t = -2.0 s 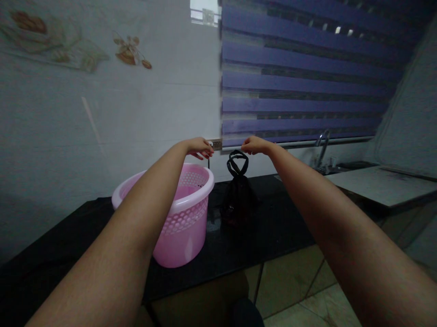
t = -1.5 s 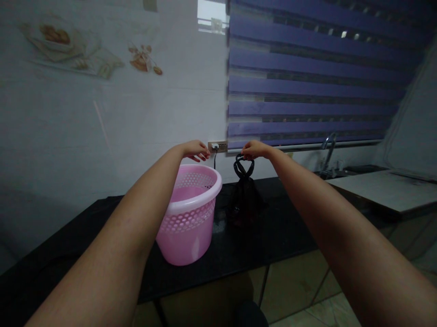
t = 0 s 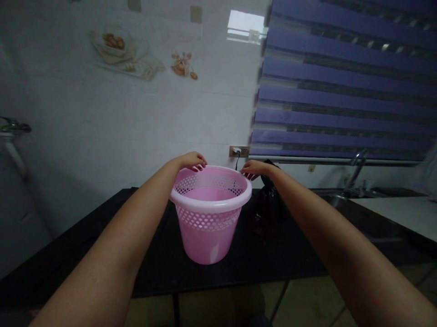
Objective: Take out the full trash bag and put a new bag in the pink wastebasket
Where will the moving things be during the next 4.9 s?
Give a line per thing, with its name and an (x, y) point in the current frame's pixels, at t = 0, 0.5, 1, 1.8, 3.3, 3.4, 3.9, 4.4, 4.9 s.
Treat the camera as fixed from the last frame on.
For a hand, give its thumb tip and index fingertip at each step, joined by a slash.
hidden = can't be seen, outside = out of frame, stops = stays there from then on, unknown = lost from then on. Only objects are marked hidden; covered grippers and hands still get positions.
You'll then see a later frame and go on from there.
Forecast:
pink plastic wastebasket: (209, 213) (209, 213) (209, 213) (210, 212) (215, 206) (217, 205) (222, 222) (230, 233) (238, 238)
left hand: (204, 166)/(207, 167) (191, 167)/(195, 167) (184, 169)/(187, 168) (176, 177)/(178, 170) (170, 195)/(166, 182) (170, 202)/(164, 186) (176, 245)/(159, 216) (175, 288)/(177, 267) (175, 315)/(182, 290)

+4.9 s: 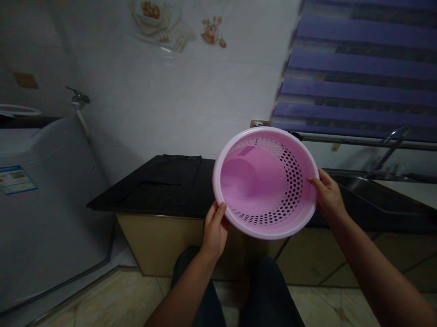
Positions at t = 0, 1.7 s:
pink plastic wastebasket: (262, 183) (277, 193)
left hand: (226, 201)/(226, 198) (241, 218)/(240, 210)
right hand: (305, 176)/(304, 165) (328, 186)/(334, 177)

